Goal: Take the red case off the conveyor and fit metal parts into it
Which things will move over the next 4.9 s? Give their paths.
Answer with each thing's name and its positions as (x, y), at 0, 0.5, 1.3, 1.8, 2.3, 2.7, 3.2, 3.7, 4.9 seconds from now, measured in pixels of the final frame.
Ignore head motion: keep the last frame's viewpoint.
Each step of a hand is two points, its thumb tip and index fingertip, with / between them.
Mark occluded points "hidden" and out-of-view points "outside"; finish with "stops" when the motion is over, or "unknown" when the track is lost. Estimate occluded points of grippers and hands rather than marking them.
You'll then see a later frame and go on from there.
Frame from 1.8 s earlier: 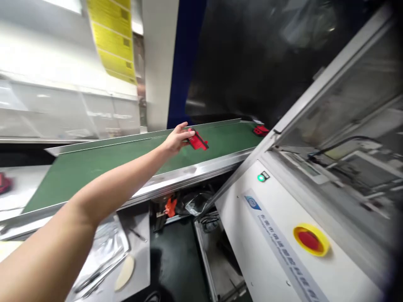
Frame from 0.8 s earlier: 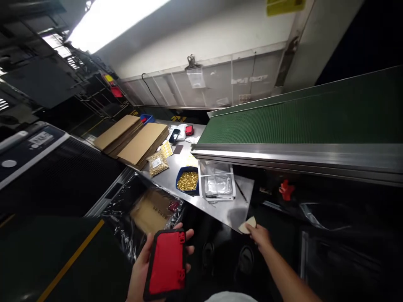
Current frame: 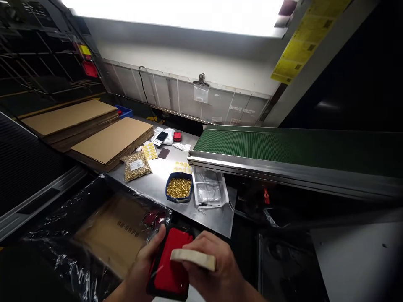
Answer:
red and black plastic case: (172, 264) (173, 271) (172, 299) (168, 295) outside (171, 287) (196, 301) (203, 281) hidden
beige half-round pad: (193, 259) (205, 250) (200, 291) (225, 243) (220, 217) stops
left hand: (167, 228)/(183, 238) (166, 232)/(185, 236) (163, 253)/(184, 251) (157, 257)/(187, 261) (146, 274)/(176, 256) (166, 297)/(154, 247) (183, 266)/(191, 252) (185, 247)/(213, 258) unknown
right hand: (189, 265)/(184, 257) (199, 259)/(193, 251) (195, 299)/(193, 287) (220, 239)/(222, 242) (218, 220)/(228, 218) (202, 250)/(191, 265) (205, 295)/(199, 266) (223, 234)/(216, 234) (206, 216)/(205, 213)

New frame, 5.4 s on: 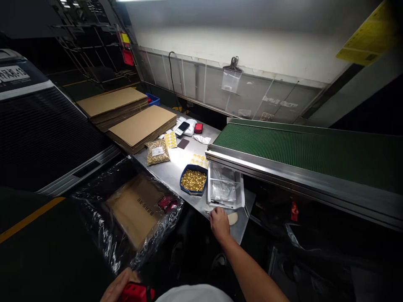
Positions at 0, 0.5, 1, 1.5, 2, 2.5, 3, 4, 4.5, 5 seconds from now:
red and black plastic case: hidden hidden (151, 295) outside outside outside outside outside outside outside
metal nail clippers: (210, 213) (220, 224) (213, 233) (153, 282) (149, 286) (153, 285) (154, 281) (198, 259) (217, 249) outside
right hand: (212, 215)/(211, 215) (222, 225)/(223, 229) (213, 239)/(215, 236) (158, 295)/(153, 285) (155, 294)/(148, 293) (162, 291)/(154, 278) (171, 290)/(159, 275) unknown

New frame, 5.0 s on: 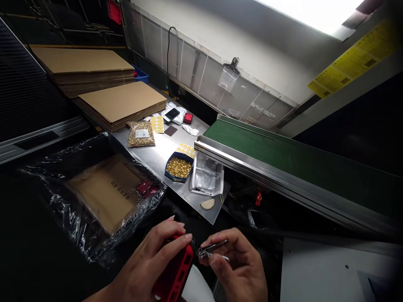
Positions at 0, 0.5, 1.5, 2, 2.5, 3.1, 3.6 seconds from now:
metal nail clippers: (212, 250) (213, 248) (208, 252) (204, 260) (208, 253) (215, 247) (206, 252)
left hand: (184, 292)/(189, 239) (186, 288)/(188, 238) (179, 290)/(188, 239) (178, 290)/(189, 244) outside/(187, 242) (187, 299)/(187, 242) (182, 288)/(188, 242)
right hand: (214, 258)/(212, 243) (213, 255)/(213, 243) (205, 270)/(209, 251) (201, 272)/(204, 257) (207, 264)/(207, 250) (212, 252)/(212, 243) (204, 264)/(204, 250)

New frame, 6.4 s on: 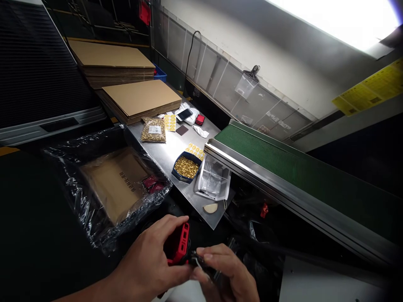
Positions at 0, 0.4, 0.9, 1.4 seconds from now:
red and black plastic case: (179, 244) (179, 239) (180, 238) (167, 253)
metal nail clippers: (201, 262) (200, 260) (209, 242) (196, 226)
left hand: (191, 268)/(192, 220) (190, 257)/(189, 214) (190, 266)/(190, 214) (154, 205)/(188, 218)
right hand: (201, 269)/(210, 262) (196, 273)/(204, 259) (211, 248)/(216, 239) (197, 226)/(199, 221)

